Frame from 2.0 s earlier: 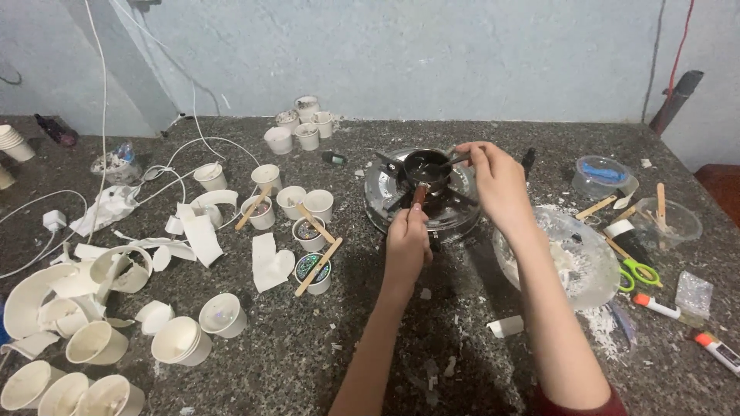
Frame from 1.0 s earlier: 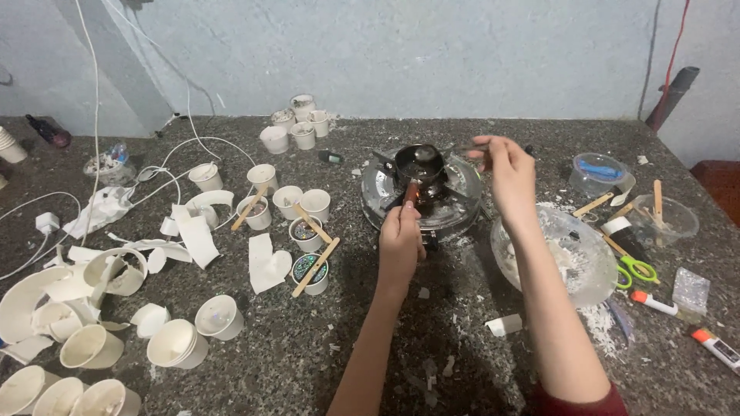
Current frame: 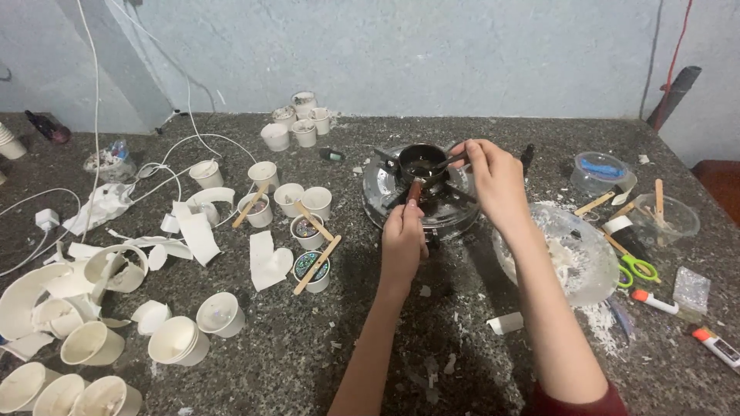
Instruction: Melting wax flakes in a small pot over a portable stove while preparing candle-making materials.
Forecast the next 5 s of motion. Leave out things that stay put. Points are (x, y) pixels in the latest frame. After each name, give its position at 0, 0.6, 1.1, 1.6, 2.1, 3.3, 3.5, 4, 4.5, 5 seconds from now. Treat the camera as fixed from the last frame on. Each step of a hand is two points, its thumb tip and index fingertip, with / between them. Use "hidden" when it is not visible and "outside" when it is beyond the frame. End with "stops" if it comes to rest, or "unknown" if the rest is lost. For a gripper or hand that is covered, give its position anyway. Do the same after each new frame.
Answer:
metal spoon: (443, 164) (440, 166) (443, 162) (454, 159) (458, 160) (457, 161) (456, 158) (459, 161) (455, 168) (446, 166)
right hand: (473, 144)/(452, 152) (464, 150)/(446, 160) (469, 151)/(452, 160) (480, 144)/(462, 154) (484, 144)/(467, 156) (483, 146)/(467, 157) (483, 145)/(467, 150) (494, 148)/(475, 153) (482, 159)/(469, 164) (474, 157)/(460, 159)

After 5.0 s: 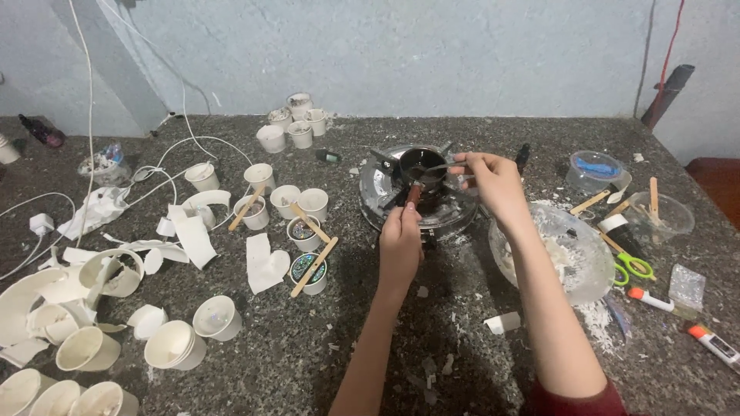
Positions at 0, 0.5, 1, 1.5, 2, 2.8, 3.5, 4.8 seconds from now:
metal spoon: (441, 166) (438, 158) (452, 151) (457, 166) (444, 164) (438, 162) stops
right hand: (468, 157)/(454, 159) (466, 149)/(453, 151) (486, 139)/(465, 144) (488, 147)/(469, 157) (468, 153)/(454, 158) (462, 152)/(448, 153) (464, 151)/(452, 167) (461, 148)/(447, 161)

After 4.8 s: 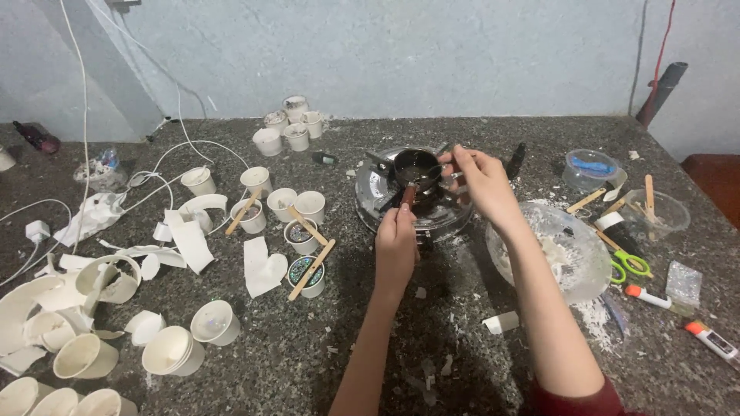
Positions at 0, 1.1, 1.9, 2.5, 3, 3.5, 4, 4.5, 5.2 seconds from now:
metal spoon: (435, 169) (438, 163) (446, 158) (446, 163) (445, 154) (449, 159) (446, 167) (440, 166) (437, 161)
right hand: (456, 149)/(442, 161) (460, 156)/(445, 160) (475, 142)/(457, 149) (471, 156)/(457, 160) (472, 144)/(455, 149) (480, 139)/(461, 149) (472, 154)/(458, 161) (463, 157)/(451, 162) (457, 155)/(444, 158)

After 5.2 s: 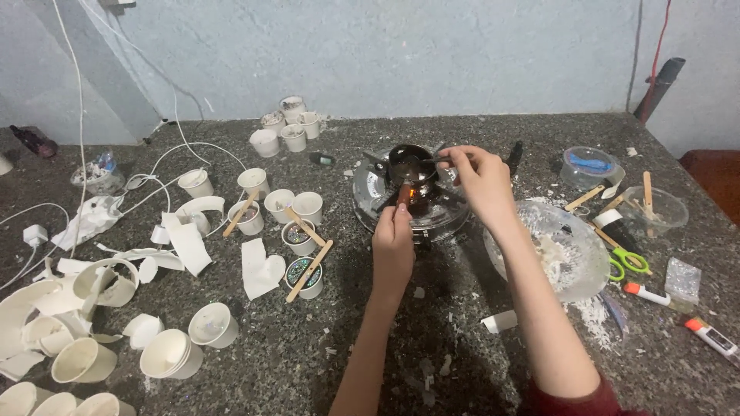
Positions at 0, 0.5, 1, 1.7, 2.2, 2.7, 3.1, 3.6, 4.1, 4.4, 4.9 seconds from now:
right hand: (452, 154)/(440, 157) (460, 148)/(444, 156) (469, 150)/(454, 157) (466, 153)/(451, 158) (465, 151)/(448, 156) (460, 153)/(447, 158) (462, 153)/(449, 158) (460, 154)/(447, 159) (471, 153)/(455, 157) (455, 155)/(439, 161) (457, 147)/(443, 155)

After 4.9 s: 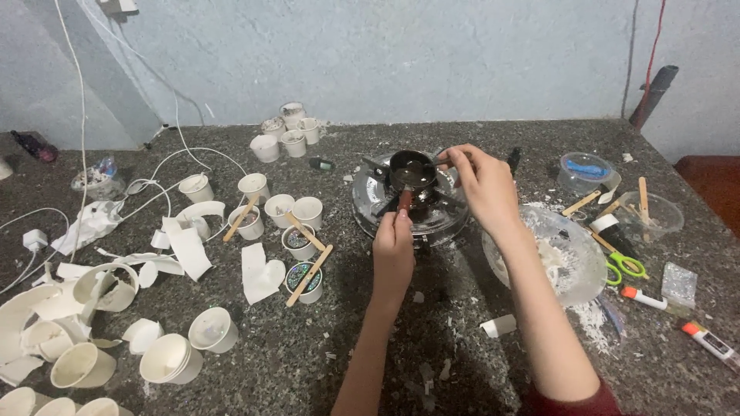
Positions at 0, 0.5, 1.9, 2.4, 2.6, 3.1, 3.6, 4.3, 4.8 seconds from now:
small black pot with wooden handle: (412, 174) (411, 174) (412, 176) (410, 175) (405, 169) (417, 183) (445, 273) (454, 276) (453, 279)
metal spoon: (438, 163) (440, 172) (434, 169) (430, 175) (424, 168) (435, 184) (490, 280) (490, 287) (490, 287)
left hand: (399, 214)/(413, 229) (399, 215)/(411, 228) (400, 214)/(414, 227) (398, 212)/(418, 225) (393, 205)/(413, 218) (404, 226)/(428, 237) (439, 334)/(457, 357) (447, 326)/(458, 338) (426, 344)/(436, 342)
right hand: (456, 152)/(442, 159) (465, 158)/(447, 168) (458, 155)/(442, 164) (450, 161)/(443, 173) (439, 164)/(455, 177) (479, 277)/(475, 301) (468, 357)/(430, 357) (465, 349)/(448, 336) (449, 355)/(443, 352)

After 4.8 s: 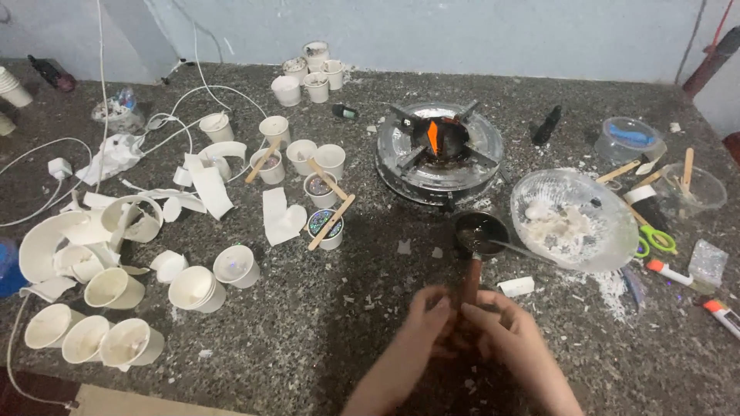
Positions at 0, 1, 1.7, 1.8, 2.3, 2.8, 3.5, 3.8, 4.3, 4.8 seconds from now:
white paper cup: (192, 287) (184, 285) (166, 276) (223, 260) (419, 259) (421, 256) (425, 252) stops
bunch of white candle wicks: hidden hidden hidden hidden hidden hidden (739, 165) (733, 155) (572, 271) outside
single white candle wick: hidden hidden hidden hidden hidden hidden hidden hidden (567, 297) (460, 269)
wooden craft stick: (688, 169) (688, 169) (688, 169) (688, 169) (688, 169) (688, 169) (671, 196) (660, 206) (674, 197) (674, 197)
left hand: (449, 296)/(456, 296) (192, 296)/(193, 293) (182, 297)/(171, 294) (225, 288)/(214, 280) (417, 281)/(418, 269) (418, 280)/(417, 261) (419, 272)/(420, 260) (427, 269)/(427, 258) (552, 287)/(552, 279) (441, 269)/(444, 264)
right hand: (466, 310)/(459, 306) (495, 306)/(480, 292) (495, 314)/(479, 297) (497, 319)/(480, 297) (685, 226)/(673, 216) (689, 190)/(694, 190) (734, 158)/(736, 179) (729, 147)/(731, 166) (568, 283)/(553, 292) (739, 151)/outside

